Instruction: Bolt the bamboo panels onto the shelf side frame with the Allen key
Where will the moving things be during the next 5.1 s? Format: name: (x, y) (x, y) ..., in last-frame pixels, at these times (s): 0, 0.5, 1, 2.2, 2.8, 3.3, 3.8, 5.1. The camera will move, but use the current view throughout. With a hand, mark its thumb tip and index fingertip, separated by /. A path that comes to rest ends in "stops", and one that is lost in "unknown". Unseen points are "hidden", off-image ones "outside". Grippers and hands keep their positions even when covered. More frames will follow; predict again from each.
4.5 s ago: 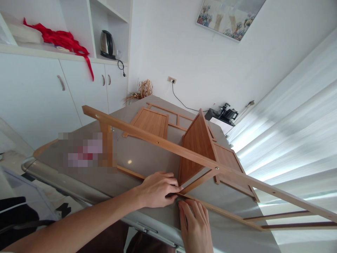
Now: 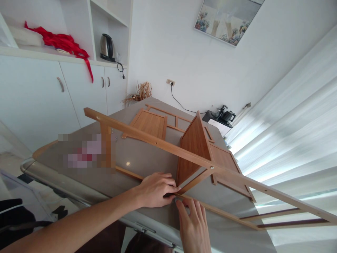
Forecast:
small metal Allen key: (175, 200) (175, 201) (176, 201) (176, 201) (177, 200) (175, 201) (177, 203) (186, 204)
left hand: (174, 196)/(178, 194) (174, 196)/(179, 194) (174, 196)/(178, 193) (175, 196)/(177, 195) (173, 195)/(177, 193) (171, 195)/(178, 194) (171, 195)/(176, 197) (171, 195)/(176, 181)
right hand: (183, 210)/(176, 205) (182, 207)/(177, 207) (181, 207)/(177, 206) (182, 207)/(177, 207) (183, 206)/(178, 207) (181, 207)/(177, 208) (182, 209)/(178, 210) (189, 210)/(186, 209)

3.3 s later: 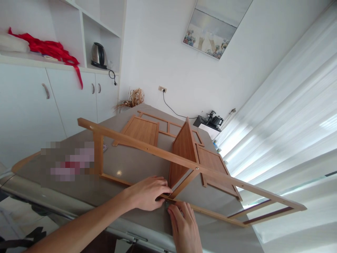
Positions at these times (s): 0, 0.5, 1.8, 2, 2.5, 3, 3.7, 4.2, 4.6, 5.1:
small metal Allen key: (167, 205) (170, 207) (178, 207) (177, 207) (169, 207) (167, 206) (168, 204) (168, 205) (167, 204) (169, 208)
left hand: (163, 199)/(170, 197) (163, 199)/(168, 201) (164, 200)/(168, 185) stops
right hand: (173, 210)/(169, 212) (174, 213)/(171, 214) (181, 213)/(178, 212) (180, 214)/(177, 213) (174, 215)/(170, 213) (173, 212)/(169, 211) (174, 213)/(169, 210) (176, 215)/(168, 209) (173, 212)/(168, 207) (173, 211)/(171, 209)

